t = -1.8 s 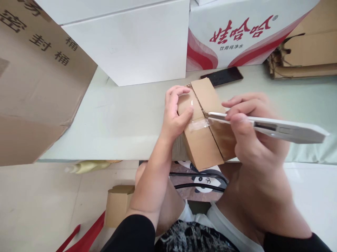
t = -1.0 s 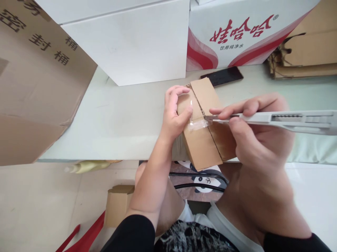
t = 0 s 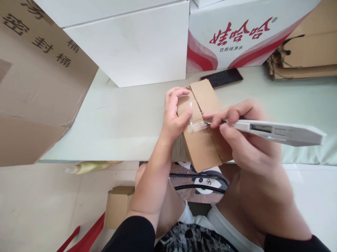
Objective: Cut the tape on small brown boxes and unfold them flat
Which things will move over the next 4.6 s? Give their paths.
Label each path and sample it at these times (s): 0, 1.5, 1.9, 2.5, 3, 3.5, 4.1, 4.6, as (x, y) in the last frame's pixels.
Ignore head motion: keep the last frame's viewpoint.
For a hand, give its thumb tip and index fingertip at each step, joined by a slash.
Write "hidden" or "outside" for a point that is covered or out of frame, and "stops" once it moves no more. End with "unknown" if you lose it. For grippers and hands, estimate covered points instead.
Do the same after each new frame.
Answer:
white utility knife: (266, 130) (276, 138) (277, 139) (280, 141) (283, 142) (285, 142) stops
right hand: (219, 127)/(226, 126) (225, 132)/(233, 137) (226, 134)/(233, 139) (231, 135)/(240, 142) (234, 137)/(246, 143) (236, 135)/(249, 142) (236, 134)/(251, 140) (242, 138)/(257, 144)

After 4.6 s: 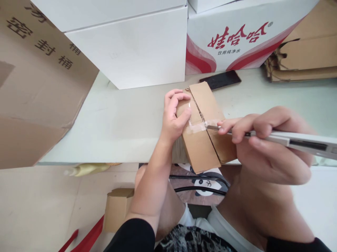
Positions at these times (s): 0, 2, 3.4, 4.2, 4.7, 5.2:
small brown cardboard box: (205, 128) (207, 127) (209, 127) (209, 127) (220, 121) (221, 123)
white utility knife: (292, 141) (293, 130) (299, 91) hidden hidden hidden
left hand: (192, 112)/(189, 100) (174, 99)/(181, 95) (194, 109)/(190, 101) (195, 109)/(191, 101) stops
right hand: (247, 138)/(262, 144) (294, 128)/(291, 132) (258, 100)/(252, 90) (214, 147)/(216, 113) (259, 123)/(253, 106) (243, 161)/(228, 140)

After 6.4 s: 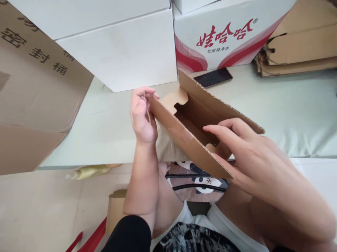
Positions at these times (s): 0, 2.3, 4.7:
small brown cardboard box: (199, 126) (210, 92) (221, 74)
right hand: (209, 149)/(204, 133) (254, 105)/(274, 76) (254, 99)/(247, 96)

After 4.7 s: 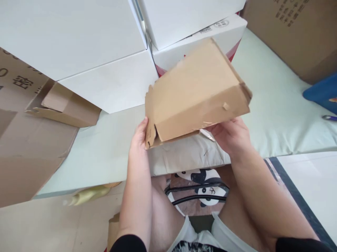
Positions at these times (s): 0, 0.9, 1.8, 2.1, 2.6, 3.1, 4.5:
small brown cardboard box: (194, 94) (278, 92) (251, 57) stops
small brown cardboard box: (67, 106) (67, 106) (67, 106) (67, 106) (67, 106) (76, 108) (159, 143)
left hand: (150, 116)/(154, 117) (139, 123)/(135, 119) (151, 121)/(149, 116) (148, 127)/(146, 123) (109, 142)/(105, 144) (73, 151)/(71, 152) (132, 123)/(124, 109)
right hand: (219, 114)/(215, 111) (272, 139)/(274, 125) (237, 84)/(240, 82) (234, 131)/(233, 122) (111, 128)/(114, 127) (56, 119)/(61, 117) (174, 155)/(167, 155)

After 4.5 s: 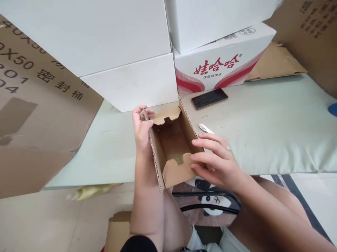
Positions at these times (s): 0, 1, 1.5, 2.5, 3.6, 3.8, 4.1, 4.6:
small brown cardboard box: (174, 146) (175, 149) (181, 155) (195, 138) (202, 142) (193, 143) stops
left hand: (153, 124)/(144, 109) (172, 127)/(167, 117) (176, 132)/(173, 121) (171, 126)/(174, 113) unknown
right hand: (195, 161)/(190, 161) (194, 150)/(189, 144) (194, 156)/(186, 140) (224, 143)/(215, 123) (215, 144)/(212, 125) (211, 149)/(204, 128) (210, 140)/(205, 130) (208, 142)/(204, 137)

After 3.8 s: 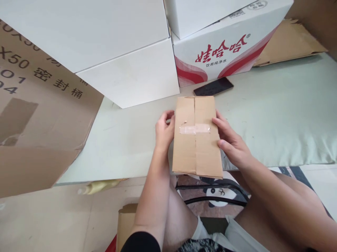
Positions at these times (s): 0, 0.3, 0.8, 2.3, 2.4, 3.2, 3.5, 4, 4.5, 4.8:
white utility knife: (213, 128) (213, 128) hidden outside hidden hidden (308, 146) (310, 154) (305, 155) (307, 157)
small brown cardboard box: (196, 137) (192, 138) (194, 138) (224, 139) stops
left hand: (174, 114)/(173, 110) (183, 118)/(183, 112) (183, 113)/(186, 113) (205, 113)/(206, 109) (205, 114)/(207, 109) (212, 121)/(207, 112) stops
right hand: (216, 142)/(208, 121) (215, 133)/(208, 123) (212, 136)/(207, 131) (310, 110)/outside (318, 112)/outside (283, 128)/(246, 111) (234, 128)/(238, 117) (239, 133)/(234, 134) (238, 136)/(231, 135) (236, 136)/(233, 136)

